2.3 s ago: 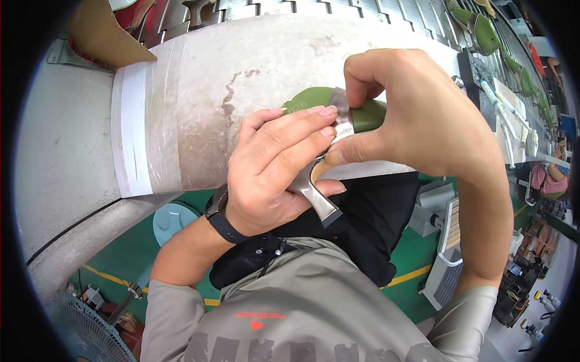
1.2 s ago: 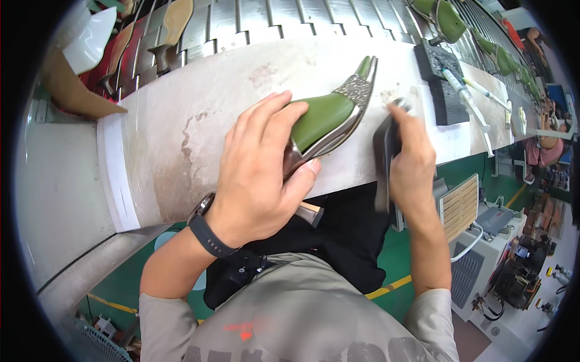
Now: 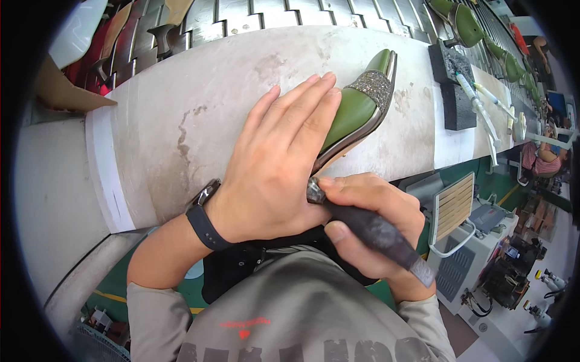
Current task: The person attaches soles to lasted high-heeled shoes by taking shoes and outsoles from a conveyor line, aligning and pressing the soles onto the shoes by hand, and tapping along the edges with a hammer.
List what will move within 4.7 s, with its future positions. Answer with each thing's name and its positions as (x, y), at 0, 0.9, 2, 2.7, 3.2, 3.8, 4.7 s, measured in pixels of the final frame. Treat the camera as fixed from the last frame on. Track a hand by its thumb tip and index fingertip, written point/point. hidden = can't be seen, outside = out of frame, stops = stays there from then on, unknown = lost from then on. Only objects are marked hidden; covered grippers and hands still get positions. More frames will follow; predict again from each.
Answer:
silver high-heeled shoe on green last: (346, 122) (339, 121) (346, 118) (344, 120) (323, 129) (340, 124) (327, 127)
black cobbler's hammer: (372, 231) (389, 200) (450, 139) (443, 155) (429, 199) (494, 160) (484, 131)
left hand: (319, 180)/(339, 83) (311, 188)/(317, 90) (343, 138)/(361, 52) (341, 144)/(353, 56) (325, 137)/(324, 72) (355, 142)/(341, 59) (332, 140)/(336, 65)
right hand: (330, 219)/(336, 187) (355, 200)/(361, 165) (422, 138)/(417, 109) (400, 148)/(406, 119) (382, 182)/(408, 148) (483, 158)/(480, 122) (468, 123)/(464, 91)

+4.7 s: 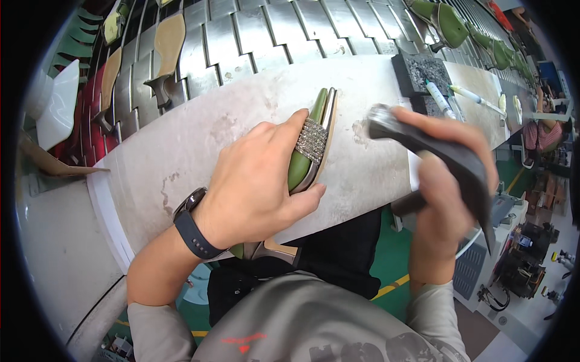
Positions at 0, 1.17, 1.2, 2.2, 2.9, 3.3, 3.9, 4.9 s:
silver high-heeled shoe on green last: (302, 170) (295, 230) (293, 228) (236, 227) (230, 218) (229, 217) (230, 219) (238, 200)
black cobbler's hammer: (444, 161) (405, 358) (406, 356) (343, 289) (328, 322) (343, 273) (313, 352) (331, 200)
left hand: (308, 181)/(302, 109) (348, 252)/(392, 180) (353, 252)/(388, 180) (281, 258)/(256, 257) (267, 261)/(258, 264) (268, 260)/(260, 262) (269, 256)/(260, 256) (280, 266)/(272, 267)
right hand: (424, 159)/(424, 120) (377, 361)/outside (355, 357)/outside (316, 288)/(318, 275) (297, 314)/(295, 300) (302, 283)/(292, 260) (289, 332)/(284, 327) (285, 221)/(279, 197)

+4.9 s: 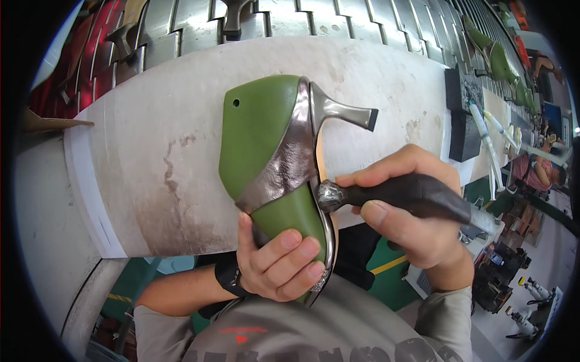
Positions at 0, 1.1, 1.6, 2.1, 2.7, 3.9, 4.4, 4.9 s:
silver high-heeled shoe on green last: (279, 176) (283, 179) (275, 188) (278, 194) (340, 197) (421, 1) stops
black cobbler's hammer: (412, 197) (411, 163) (423, 287) (403, 230) (417, 281) stops
tan outsole with metallic heel: (234, 16) (234, 16) (234, 16) (234, 16) (234, 16) (317, 4) (340, 0) (323, 122)
left hand: (314, 256)/(319, 259) (315, 261)/(320, 262) (313, 247)/(304, 251) (315, 251)/(306, 258) (150, 161)/(185, 105) unknown
right hand: (367, 213)/(361, 185) (367, 190)/(355, 161) (405, 268)/(402, 238) (383, 187)/(389, 160) (445, 228)/(379, 159) (302, 82)/(307, 49) (335, 42)/(332, 40) (319, 198)/(336, 162)

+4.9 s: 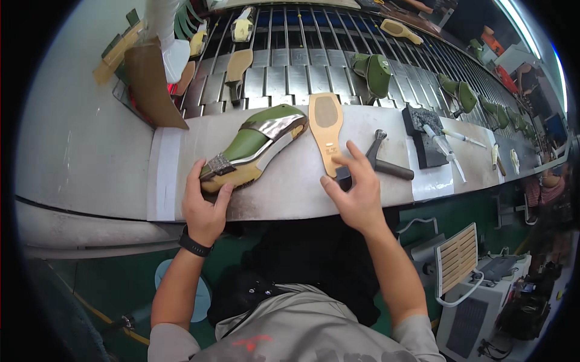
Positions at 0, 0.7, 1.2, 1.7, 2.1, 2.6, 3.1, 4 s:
silver high-heeled shoe on green last: (254, 147) (218, 156) (233, 129) (267, 137) (260, 141) (263, 173) (97, 181) hidden
tan outsole with metallic heel: (328, 134) (327, 139) (335, 207) (336, 209) (337, 218) (338, 239) (284, 230) (283, 237)
left hand: (227, 182)/(204, 157) (201, 164)/(188, 141) (181, 82)/(225, 61) (239, 74)/(269, 73) (234, 70)/(264, 59) (273, 128)/(300, 90) (251, 283)/(309, 139) (280, 294)/(318, 156)
right hand: (329, 178)/(337, 158) (329, 154)/(340, 169) (371, 245)/(361, 234) (315, 241)/(308, 241) (310, 250)/(308, 245) (308, 255)/(294, 251) (291, 257)/(275, 247) (287, 261)/(273, 263)

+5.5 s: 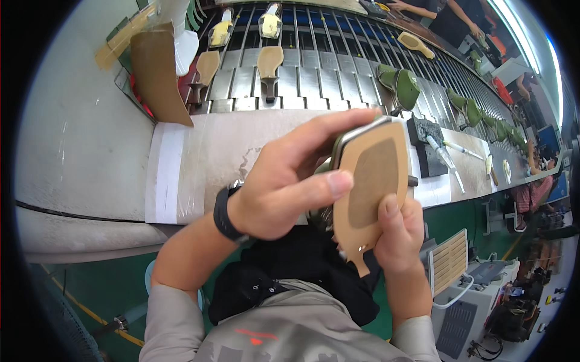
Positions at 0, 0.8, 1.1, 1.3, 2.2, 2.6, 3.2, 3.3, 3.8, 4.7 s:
silver high-heeled shoe on green last: (337, 163) (283, 213) (287, 190) (304, 169) (308, 171) (308, 170) (306, 171) (306, 170) (306, 169) (312, 162)
tan outsole with metallic heel: (368, 192) (265, 252) (261, 231) (293, 212) (292, 216) (289, 215) (287, 214) (286, 214) (286, 212) (301, 203)
left hand: (350, 172)/(367, 110) (255, 199)/(232, 181) (232, 205)/(236, 189) (266, 212)/(262, 185) (270, 205)/(267, 185) (265, 203)/(265, 187) (264, 212)/(269, 197) (268, 215)/(272, 198) (272, 208)/(271, 192) (288, 198)/(289, 189)
right hand: (389, 195)/(353, 189) (274, 275)/(288, 268) (284, 237)/(303, 233) (305, 214)/(311, 204) (307, 214)/(313, 208) (310, 214)/(313, 209) (301, 212)/(307, 202) (301, 212)/(308, 202) (304, 209)/(313, 199) (312, 205)/(325, 200)

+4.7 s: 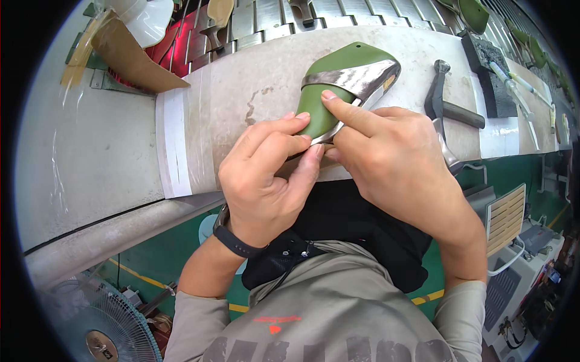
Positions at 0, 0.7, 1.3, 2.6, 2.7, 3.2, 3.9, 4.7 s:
silver high-heeled shoe on green last: (337, 95) (324, 123) (305, 121) (322, 118) (325, 121) (330, 122) (329, 127) (334, 126)
tan outsole with metallic heel: (328, 152) (350, 152) (326, 146) (353, 136) (357, 136) (364, 129) (362, 131) (367, 134)
left hand: (309, 147)/(307, 135) (349, 78)/(355, 53) (285, 30)/(352, 72) (326, 10)/(348, 30) (328, 0)/(356, 32) (340, 5)/(359, 31) (339, 9)/(357, 35) (344, 8)/(357, 31)
right hand: (345, 153)/(361, 146) (374, 124)/(362, 68) (359, 129)/(341, 86) (333, 52)/(370, 54) (338, 55)/(378, 56) (335, 65)/(368, 62) (351, 90)/(375, 100) (345, 77)/(370, 87)

